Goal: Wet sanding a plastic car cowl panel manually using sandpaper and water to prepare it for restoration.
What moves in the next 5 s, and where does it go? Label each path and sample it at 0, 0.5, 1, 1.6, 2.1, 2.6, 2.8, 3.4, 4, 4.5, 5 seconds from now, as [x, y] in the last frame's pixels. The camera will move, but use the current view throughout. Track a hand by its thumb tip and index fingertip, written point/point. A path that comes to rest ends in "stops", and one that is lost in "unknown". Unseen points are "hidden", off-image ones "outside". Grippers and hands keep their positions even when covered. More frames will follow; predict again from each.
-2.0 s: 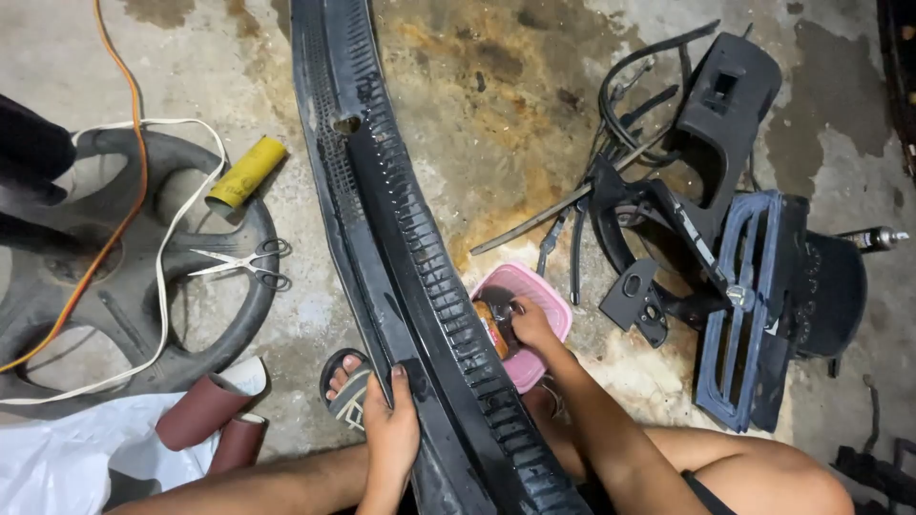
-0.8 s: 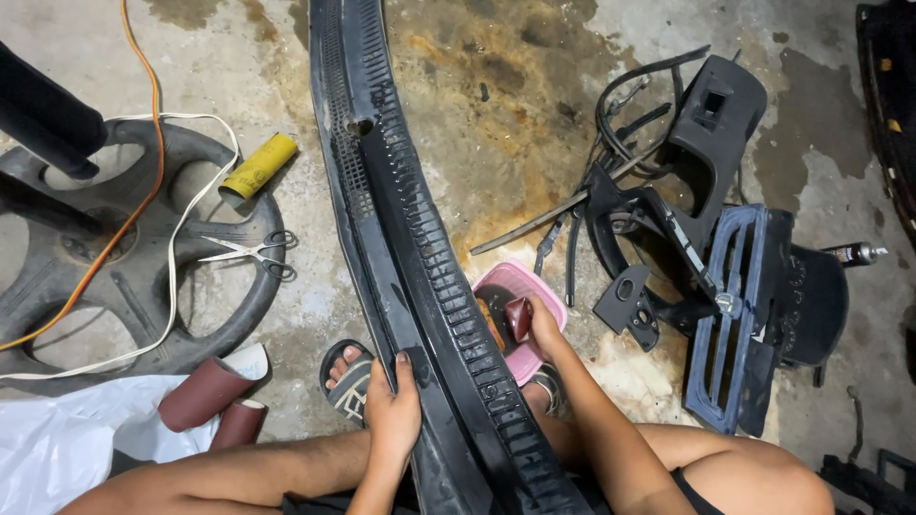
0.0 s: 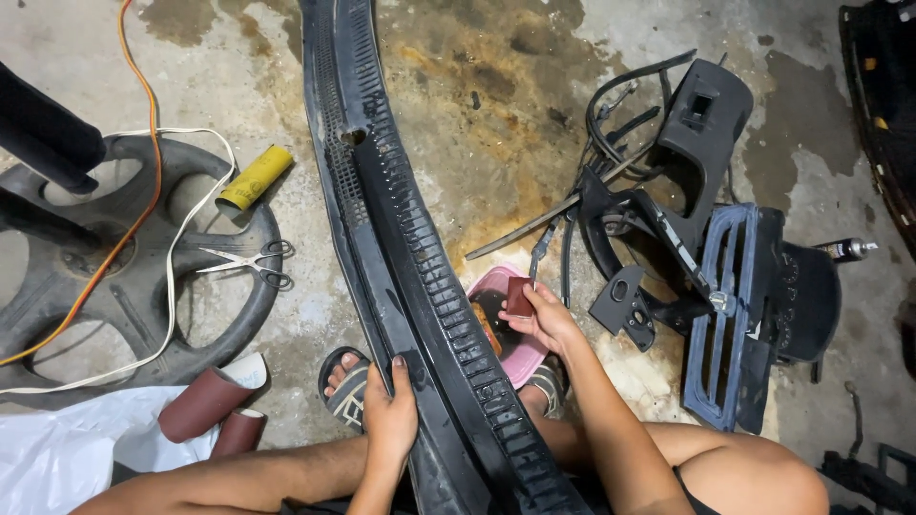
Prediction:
long black plastic cowl panel: [399, 255] [401, 253] [399, 254] [400, 252] [398, 253] [394, 249] [392, 250] [393, 260] [393, 271] [396, 273] [401, 277]
folded maroon sandpaper piece: [520, 296] [520, 300] [537, 300] [534, 301] [518, 309] [506, 315] [508, 312] [487, 402] [467, 359] [469, 373] [483, 426]
left hand: [395, 360]/[401, 356] [396, 358]/[400, 356] [395, 360]/[401, 359] [396, 360]/[400, 356] [396, 359]/[400, 356] [396, 359]/[401, 359] [396, 357]/[402, 362] [413, 363]/[406, 355] [417, 366]/[407, 365] stops
right hand: [526, 289]/[539, 286] [519, 304]/[516, 286] [540, 288]/[538, 309] [520, 289]/[522, 313] [511, 283]/[523, 314] [502, 321]/[499, 312] [507, 313]/[501, 308] [472, 406]/[477, 402] [450, 362]/[478, 363] [450, 373]/[475, 380] [467, 425]/[486, 419]

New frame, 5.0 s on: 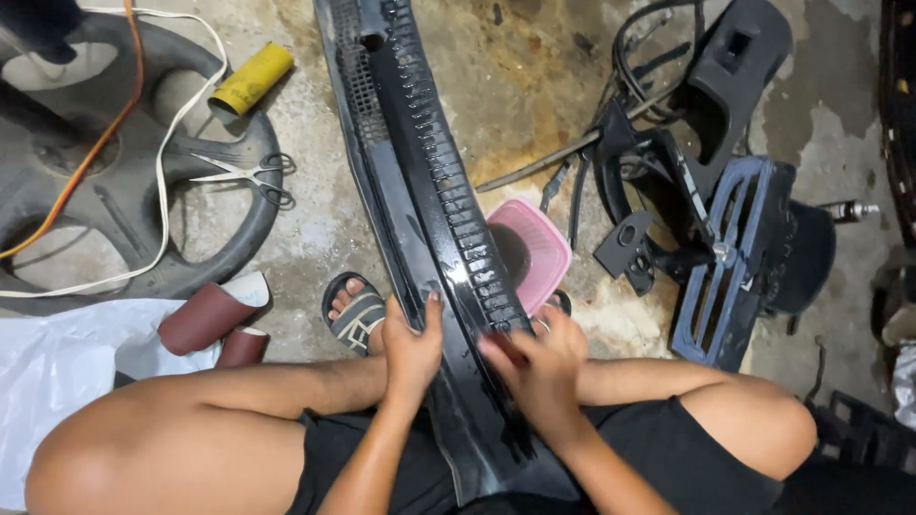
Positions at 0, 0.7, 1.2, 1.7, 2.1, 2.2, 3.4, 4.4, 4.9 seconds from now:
folded maroon sandpaper piece: [499, 348] [500, 351] [535, 405] [547, 427] [496, 329] [516, 379] [529, 408] [530, 411] [486, 282]
right hand: [484, 345]/[503, 341] [482, 353]/[507, 349] [514, 404]/[549, 410] [531, 424]/[561, 436] [475, 326]/[501, 325] [497, 381]/[525, 368] [509, 410]/[534, 402] [515, 412]/[539, 411] [464, 288]/[503, 293]

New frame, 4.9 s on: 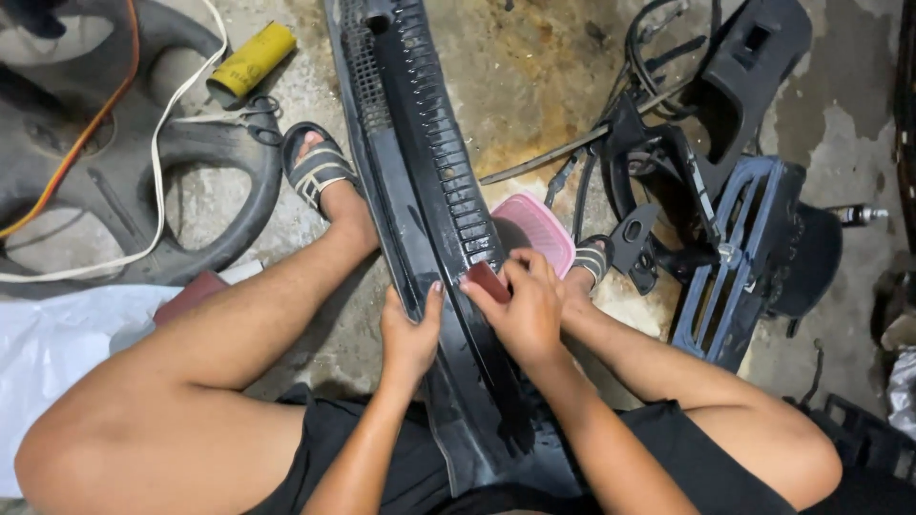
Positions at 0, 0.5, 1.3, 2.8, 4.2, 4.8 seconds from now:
long black plastic cowl panel: [424, 186] [426, 184] [423, 166] [457, 134] [418, 51] [412, 35]
folded maroon sandpaper piece: [487, 282] [500, 348] [495, 349] [522, 253] [522, 264] [518, 258]
pedestal stand with wheel-shaped base: [54, 114] [54, 114] [54, 114] [34, 108] [94, 50] [116, 34]
left hand: [435, 287]/[421, 279] [434, 285]/[425, 276] [437, 276]/[426, 270] outside outside outside
right hand: [464, 287]/[504, 293] [478, 344]/[519, 353] [479, 354]/[513, 351] [502, 251]/[555, 264] [499, 265]/[544, 277] [497, 257]/[539, 266]

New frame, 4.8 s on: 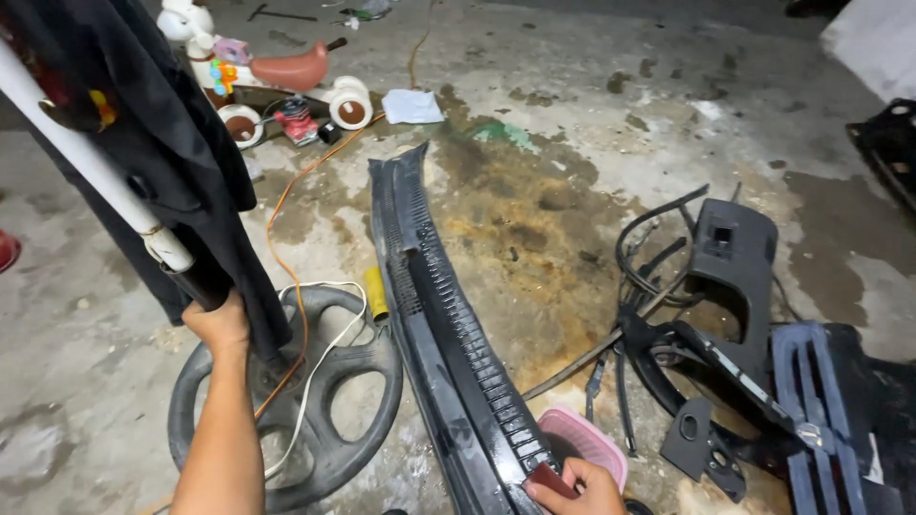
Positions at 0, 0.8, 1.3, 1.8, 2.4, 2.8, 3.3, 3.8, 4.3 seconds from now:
long black plastic cowl panel: [437, 322] [440, 339] [445, 392] [446, 402] [439, 405] [440, 409] [439, 397] stops
folded maroon sandpaper piece: [550, 484] [513, 475] outside outside [513, 508] outside [488, 457] outside outside
pedestal stand with wheel-shaped base: [261, 360] [277, 373] stops
left hand: [236, 280]/[225, 307] [395, 386]/[405, 424] [463, 448]/[446, 425] [457, 457]/[438, 430] [459, 449]/[442, 439] [461, 454]/[442, 450] [462, 458]/[443, 452] stops
right hand: [531, 485]/[571, 491] [493, 473]/[539, 490] outside outside [495, 512]/[523, 510] outside [473, 468]/[505, 465] outside outside

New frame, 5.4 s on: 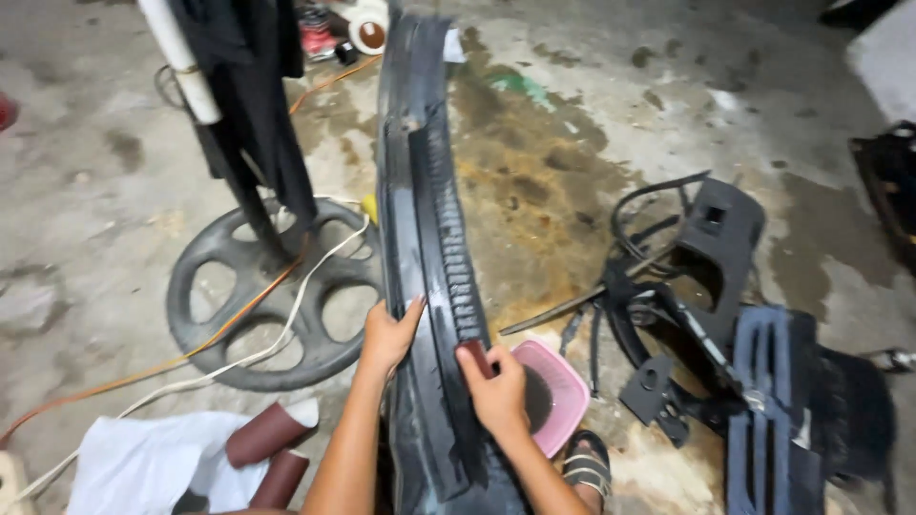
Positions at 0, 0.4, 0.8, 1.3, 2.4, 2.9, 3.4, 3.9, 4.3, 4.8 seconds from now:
long black plastic cowl panel: [431, 250] [440, 223] [464, 210] [466, 214] [426, 274] [431, 272] [436, 275] [431, 281] [432, 280] [427, 287]
folded maroon sandpaper piece: [474, 359] [506, 338] [539, 334] [533, 336] [458, 346] [449, 331] [447, 354] [452, 297] [472, 284] [450, 334]
left hand: [422, 298]/[420, 302] [423, 261]/[424, 267] [448, 235]/[447, 235] [441, 238]/[438, 244] [410, 369]/[392, 354] [402, 351]/[382, 324] [402, 345]/[382, 329] [389, 345]/[379, 333] [397, 332]/[389, 323] [390, 342]/[383, 335]
right hand: [465, 354]/[484, 376] [506, 321]/[501, 325] [541, 319]/[537, 306] [531, 319]/[529, 310] [448, 326]/[446, 335] [459, 333]/[445, 330] [456, 374]/[435, 373] [477, 316]/[459, 308] [483, 274]/[475, 275] [468, 345]/[447, 349]

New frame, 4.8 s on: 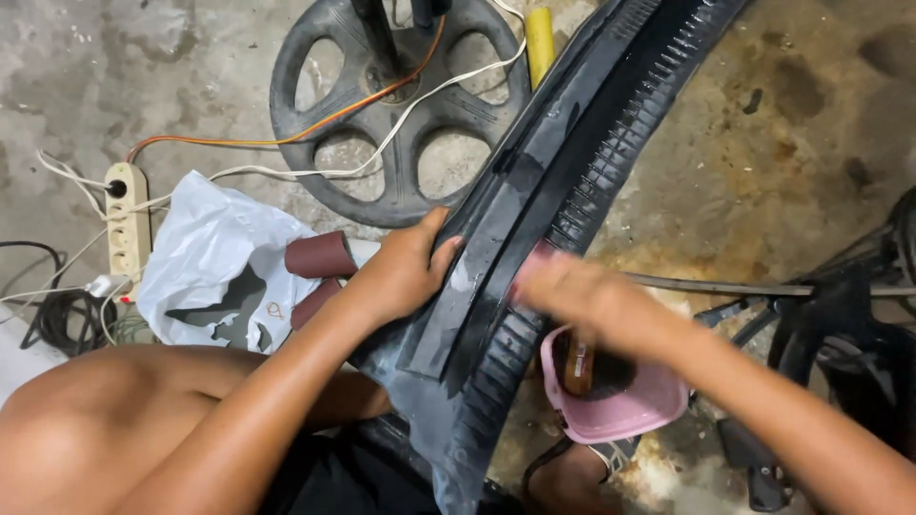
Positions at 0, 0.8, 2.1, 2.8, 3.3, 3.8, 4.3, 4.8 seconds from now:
long black plastic cowl panel: [541, 186] [555, 188] [573, 188] [586, 194] stops
folded maroon sandpaper piece: [531, 275] [485, 371] [639, 209] [508, 368] [585, 246] [511, 386] [551, 308] [570, 295]
left hand: [456, 237]/[457, 221] [469, 243]/[468, 225] [478, 238]/[478, 229] [487, 255]/[482, 242] [495, 260]/[484, 243] [495, 261]/[487, 244] [493, 257]/[481, 234] [492, 258]/[484, 243]
right hand: [548, 303]/[517, 293] [507, 410]/[475, 404] [664, 202]/[657, 180] [531, 407]/[496, 397] [596, 285]/[571, 260] [521, 429]/[499, 418] [569, 371]/[545, 333] [572, 335]/[549, 318]

